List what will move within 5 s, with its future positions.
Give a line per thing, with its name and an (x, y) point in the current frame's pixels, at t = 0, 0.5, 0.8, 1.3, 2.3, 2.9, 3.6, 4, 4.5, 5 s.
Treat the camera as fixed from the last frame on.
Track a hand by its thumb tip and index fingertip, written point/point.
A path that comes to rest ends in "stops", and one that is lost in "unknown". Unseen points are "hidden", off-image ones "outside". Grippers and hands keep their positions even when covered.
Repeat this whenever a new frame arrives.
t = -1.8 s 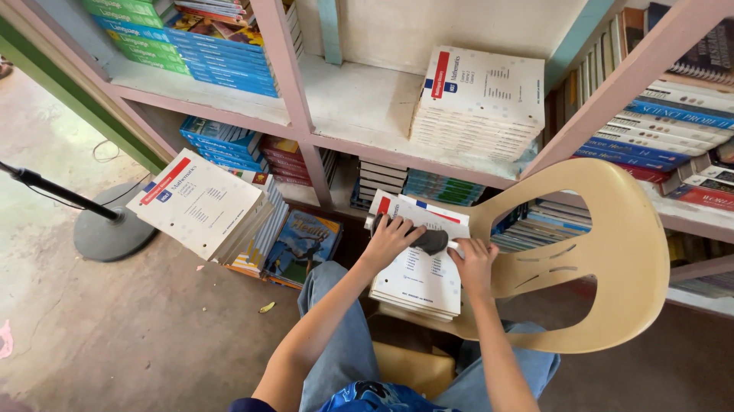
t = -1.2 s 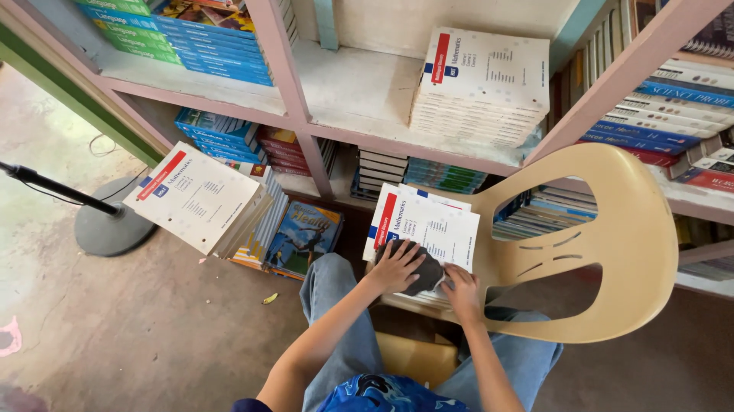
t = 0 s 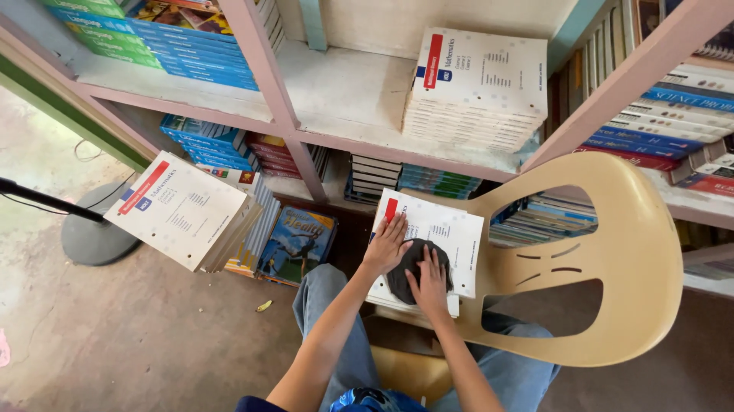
dark round cleaning cloth: (419, 271) (425, 236) (425, 230) (423, 246) (449, 271) (410, 257) (427, 285) (406, 301) (408, 309) (408, 309)
white Holt Mathematics booklet: (428, 241) (423, 236) (423, 236) (424, 235) (423, 235) (423, 229) (422, 228) (421, 234) (425, 240) (427, 236)
left hand: (414, 243)/(408, 220) (408, 239)/(406, 217) (405, 237)/(404, 214) (401, 235)/(405, 213) (402, 229)/(403, 209) (404, 227)/(401, 206) (406, 236)/(413, 230) (401, 266)/(403, 253) stops
right hand: (404, 271)/(414, 263) (403, 240)/(408, 212) (407, 226)/(417, 205) (406, 243)/(412, 221) (436, 259)/(454, 244) (391, 254)/(404, 232) (409, 279)/(426, 257) (388, 305)/(392, 282) (444, 292)/(443, 278) (447, 282)/(439, 267)

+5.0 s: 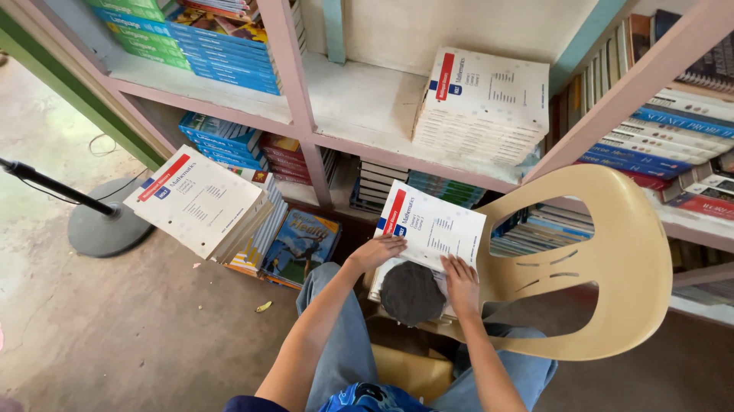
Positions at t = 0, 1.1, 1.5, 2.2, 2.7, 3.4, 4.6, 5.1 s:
white Holt Mathematics booklet: (430, 227) (456, 186) (491, 118) (499, 88) (490, 103) (485, 82) stops
left hand: (402, 256)/(407, 247) (423, 172)/(426, 170) (453, 100)/(460, 98) (462, 76)/(468, 73) (455, 104)/(461, 100) (445, 103)/(454, 96) (413, 237)/(419, 231) (405, 251)/(412, 242)
right hand: (446, 271)/(440, 255) (493, 188)/(486, 181) (537, 119)/(528, 108) (548, 93)/(539, 82) (529, 124)/(519, 113) (509, 125)/(503, 108) (430, 246)/(420, 237) (401, 294)/(408, 271)

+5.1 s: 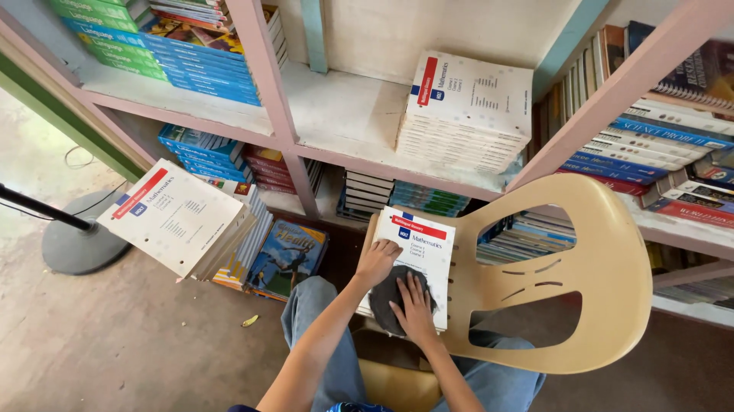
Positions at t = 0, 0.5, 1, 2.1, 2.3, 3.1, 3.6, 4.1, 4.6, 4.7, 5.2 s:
dark round cleaning cloth: (400, 300) (404, 287) (408, 287) (413, 258) (415, 231) (418, 273) (427, 232) (428, 284) (425, 229) (411, 227) (435, 236)
left hand: (394, 257)/(401, 248) (402, 245)/(399, 221) (395, 236)/(398, 219) (387, 240)/(396, 219) (385, 241)/(395, 220) (394, 241)/(395, 220) (387, 239)/(394, 217) (387, 239)/(396, 217) (388, 237)/(394, 216) (399, 237)/(394, 215) (399, 236)/(394, 215)
right hand: (390, 302)/(397, 278) (381, 292)/(395, 266) (384, 285)/(397, 261) (395, 255)/(406, 234) (396, 226)/(406, 206) (400, 267)/(411, 246) (409, 227)/(420, 209) (408, 279)/(422, 259) (405, 221)/(423, 206) (392, 220)/(404, 204) (424, 229)/(438, 214)

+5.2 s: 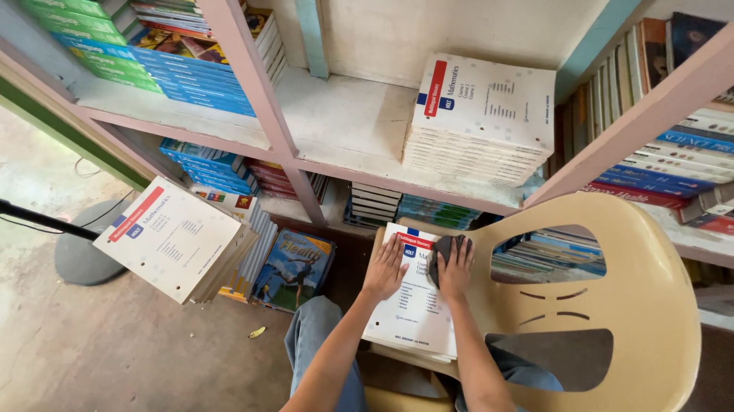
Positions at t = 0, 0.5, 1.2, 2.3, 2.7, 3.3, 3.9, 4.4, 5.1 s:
dark round cleaning cloth: (450, 262) (415, 313) (441, 298) (447, 268) (446, 284) (405, 324) (402, 311) (410, 247) (401, 289)
left hand: (409, 264)/(404, 241) (411, 264)/(405, 240) (412, 264)/(406, 240) (413, 267)/(409, 241) (413, 267)/(407, 242) (412, 282)/(411, 259) (421, 323)/(430, 301) (431, 258)/(436, 237) (422, 301)/(431, 280)
right hand: (437, 254)/(453, 237) (392, 311)/(402, 286) (422, 291)/(436, 271) (427, 261)/(439, 241) (429, 276)/(444, 258) (385, 319)/(397, 289) (438, 274)/(450, 255) stops

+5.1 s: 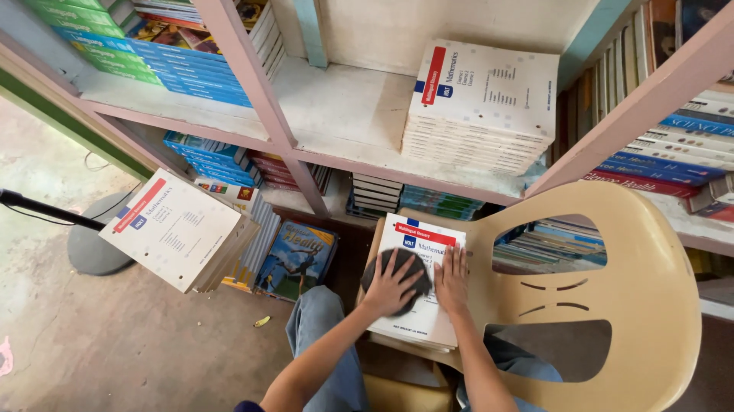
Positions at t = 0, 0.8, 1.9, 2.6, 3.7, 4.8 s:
dark round cleaning cloth: (396, 280) (393, 297) (395, 299) (458, 301) (467, 297) (435, 251)
white Holt Mathematics booklet: (417, 278) (417, 278) (417, 281) (424, 265) (407, 274) (407, 272)
left hand: (416, 292)/(425, 271) (413, 305)/(416, 280) (396, 248)/(394, 224) (398, 242)/(399, 232) (391, 255)/(395, 232) (402, 252)/(404, 231)
right hand: (436, 264)/(447, 245) (431, 272)/(444, 252) (369, 301)/(395, 272) (445, 297)/(450, 283) (451, 296)/(470, 290) (414, 249)/(426, 230)

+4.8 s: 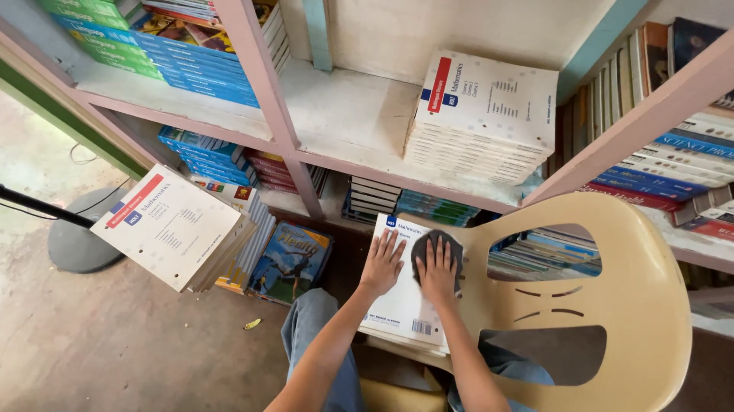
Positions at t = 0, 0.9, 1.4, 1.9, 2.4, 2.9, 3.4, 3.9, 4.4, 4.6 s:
dark round cleaning cloth: (437, 261) (421, 246) (406, 316) (400, 250) (402, 233) (392, 293) (403, 237) (390, 298) (407, 269) (413, 253)
left hand: (405, 262)/(407, 240) (403, 260)/(399, 239) (404, 259)/(404, 241) (387, 271)/(390, 250) (414, 245)/(418, 225) (402, 311)/(410, 291) (413, 252)/(420, 235) (399, 318)/(408, 297) (419, 289)/(427, 270) (426, 271)/(432, 252)
right hand: (417, 259)/(428, 239) (399, 246)/(405, 224) (381, 321)/(388, 294) (387, 243)/(385, 224) (429, 258)/(437, 239) (428, 261)/(436, 242) (429, 259)/(437, 240) (427, 259)/(436, 240) (436, 259)/(436, 237) (439, 246)/(440, 234)

